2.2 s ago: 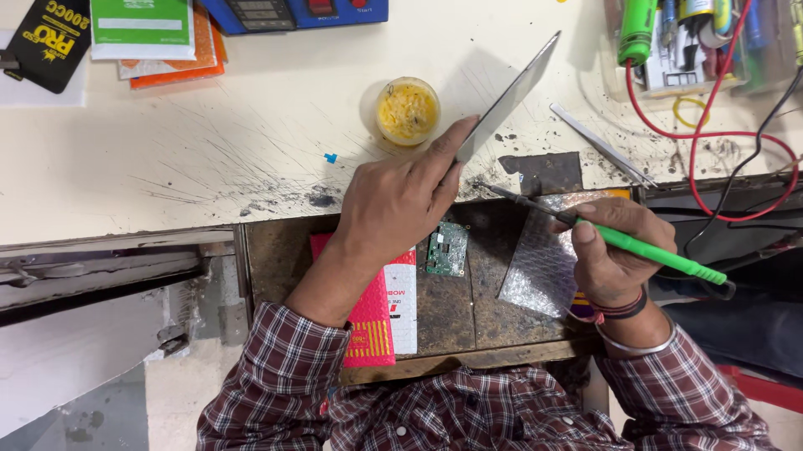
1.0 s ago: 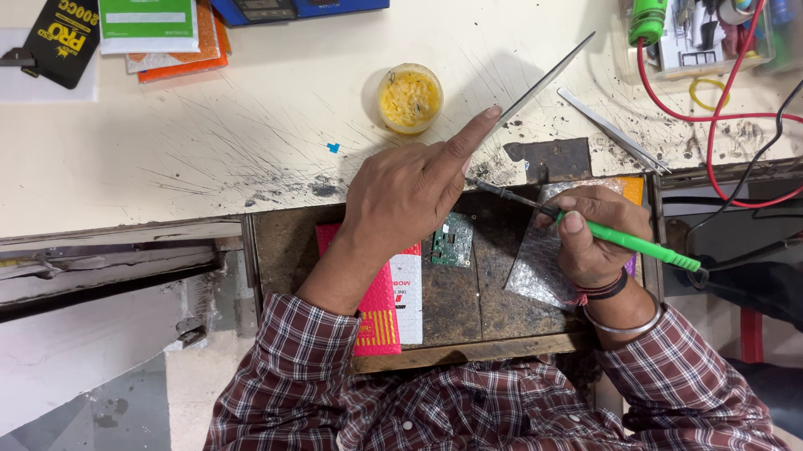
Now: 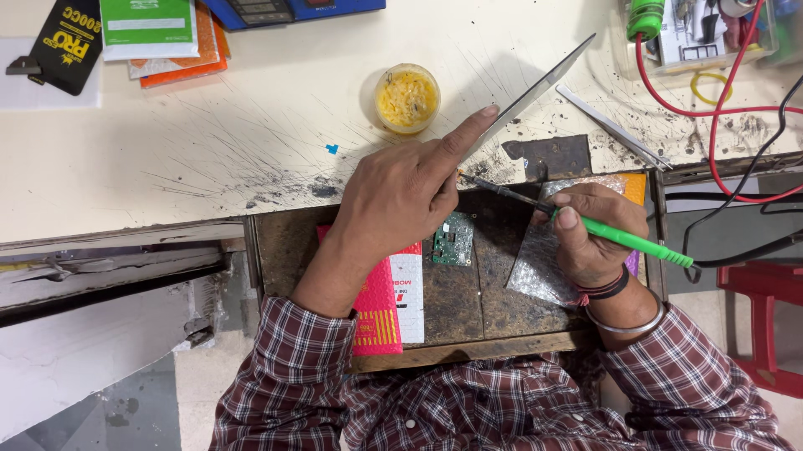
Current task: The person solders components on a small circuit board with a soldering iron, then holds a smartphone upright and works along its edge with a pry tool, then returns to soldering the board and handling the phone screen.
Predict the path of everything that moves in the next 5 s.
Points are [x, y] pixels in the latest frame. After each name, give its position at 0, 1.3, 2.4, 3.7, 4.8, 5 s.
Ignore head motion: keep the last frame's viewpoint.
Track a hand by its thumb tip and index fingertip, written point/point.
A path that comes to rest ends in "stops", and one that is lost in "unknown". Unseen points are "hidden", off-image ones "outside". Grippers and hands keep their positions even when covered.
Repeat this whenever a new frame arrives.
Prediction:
green-handled soldering iron: [582, 223] [579, 233] [573, 239] [572, 241] [566, 242] [578, 240]
right hand: [565, 209]/[568, 203] [558, 220]/[564, 209] [555, 224]/[563, 213] [555, 228]/[561, 215] [548, 230]/[558, 219] [561, 224]/[567, 213]

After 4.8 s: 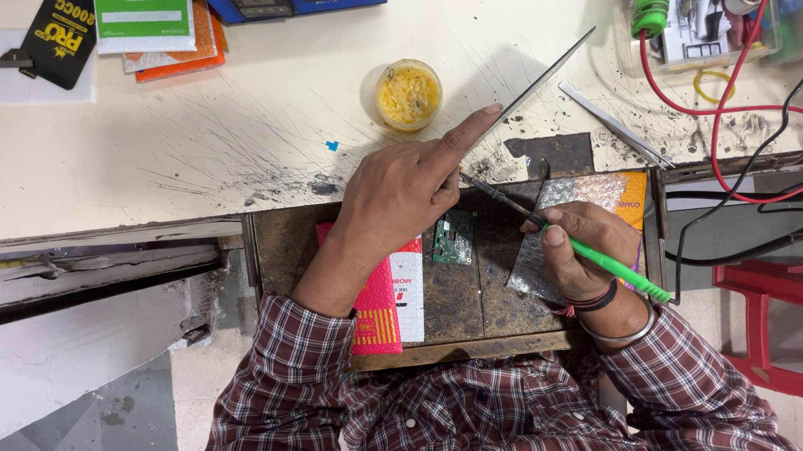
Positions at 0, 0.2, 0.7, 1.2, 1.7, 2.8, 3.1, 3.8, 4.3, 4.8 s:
left hand: [450, 168]/[486, 109] [449, 166]/[488, 107] [451, 169]/[487, 105] [450, 169]/[484, 108] [461, 166]/[483, 105] [466, 163]/[477, 105] [466, 164]/[479, 107] stops
right hand: [550, 227]/[560, 215] [563, 220]/[569, 209] [554, 225]/[562, 212] [552, 228]/[562, 212] [558, 224]/[566, 209] [564, 229]/[568, 210] [566, 227]/[570, 209] [567, 227]/[573, 207] stops

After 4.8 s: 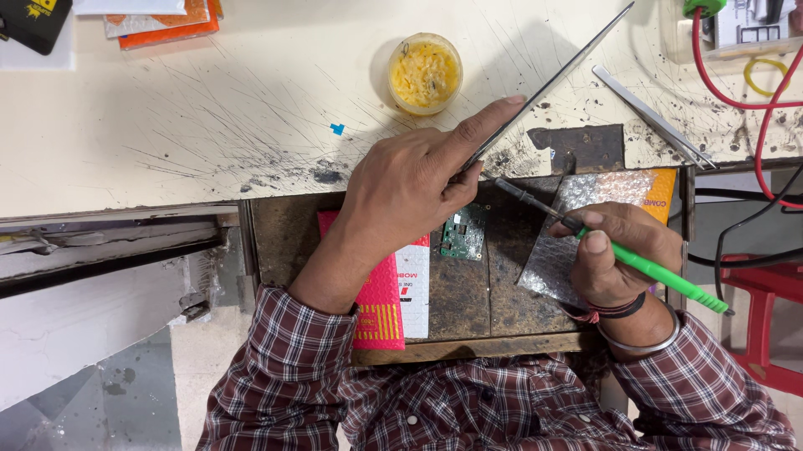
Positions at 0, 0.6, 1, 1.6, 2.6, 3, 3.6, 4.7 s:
left hand: [479, 165]/[509, 98] [476, 165]/[510, 97] [474, 164]/[511, 98] [476, 161]/[514, 95] [478, 161]/[513, 96] [479, 161]/[514, 97] [480, 166]/[510, 103] [472, 172]/[508, 115]

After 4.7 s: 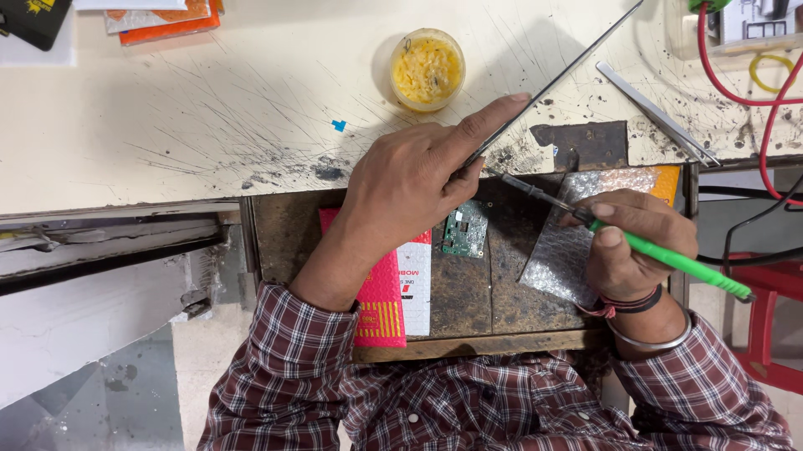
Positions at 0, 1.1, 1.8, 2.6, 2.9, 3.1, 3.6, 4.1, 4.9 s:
green-handled soldering iron: [621, 237] [604, 244] [604, 252] [600, 256] [614, 254] [600, 256] stops
right hand: [606, 233]/[605, 209] [584, 234]/[592, 215] [587, 238]/[591, 223] [578, 242]/[591, 222] [592, 234]/[608, 219] [577, 239]/[586, 222] [588, 234]/[603, 219] [582, 233]/[594, 218] [584, 235]/[592, 221]

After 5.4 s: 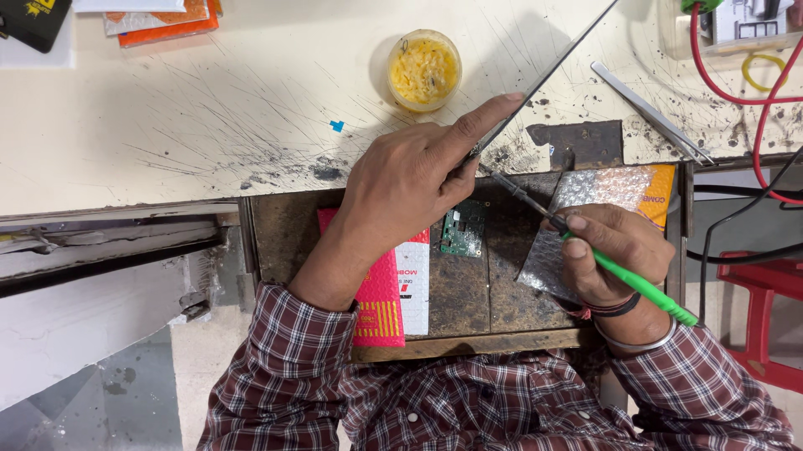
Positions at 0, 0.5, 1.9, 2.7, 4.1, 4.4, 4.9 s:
green-handled soldering iron: [591, 251] [590, 249] [593, 246] [604, 243] [608, 253] [592, 256] [571, 279]
thin phone screen panel: [546, 78] [547, 76] [548, 76] [568, 84] [542, 114] [542, 110] [541, 117]
left hand: [473, 159]/[510, 93] [471, 156]/[510, 90] [473, 158]/[510, 92] [478, 157]/[507, 106] [453, 190]/[479, 164] [454, 192]/[478, 162] [452, 196]/[479, 169]
right hand: [570, 236]/[579, 221] [570, 235]/[579, 220] [575, 233]/[583, 219] [584, 232]/[594, 215] [595, 248]/[599, 227] [570, 253]/[584, 233] [552, 268]/[560, 249]

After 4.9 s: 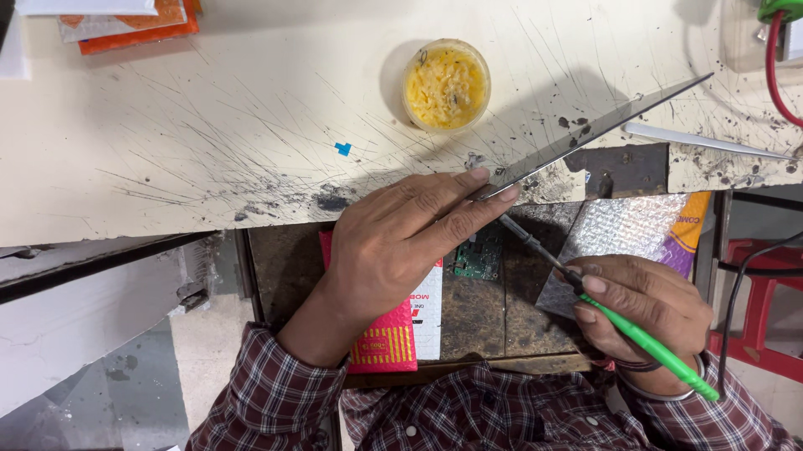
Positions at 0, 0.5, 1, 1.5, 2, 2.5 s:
green-handled soldering iron: [602, 308] [594, 307] [590, 308] [586, 309] [580, 310] [579, 311]
right hand: [580, 293]/[591, 275] [567, 289]/[573, 271] [565, 293]/[571, 274] [560, 294]/[566, 272] [554, 299]/[565, 279] [554, 296]/[564, 277]

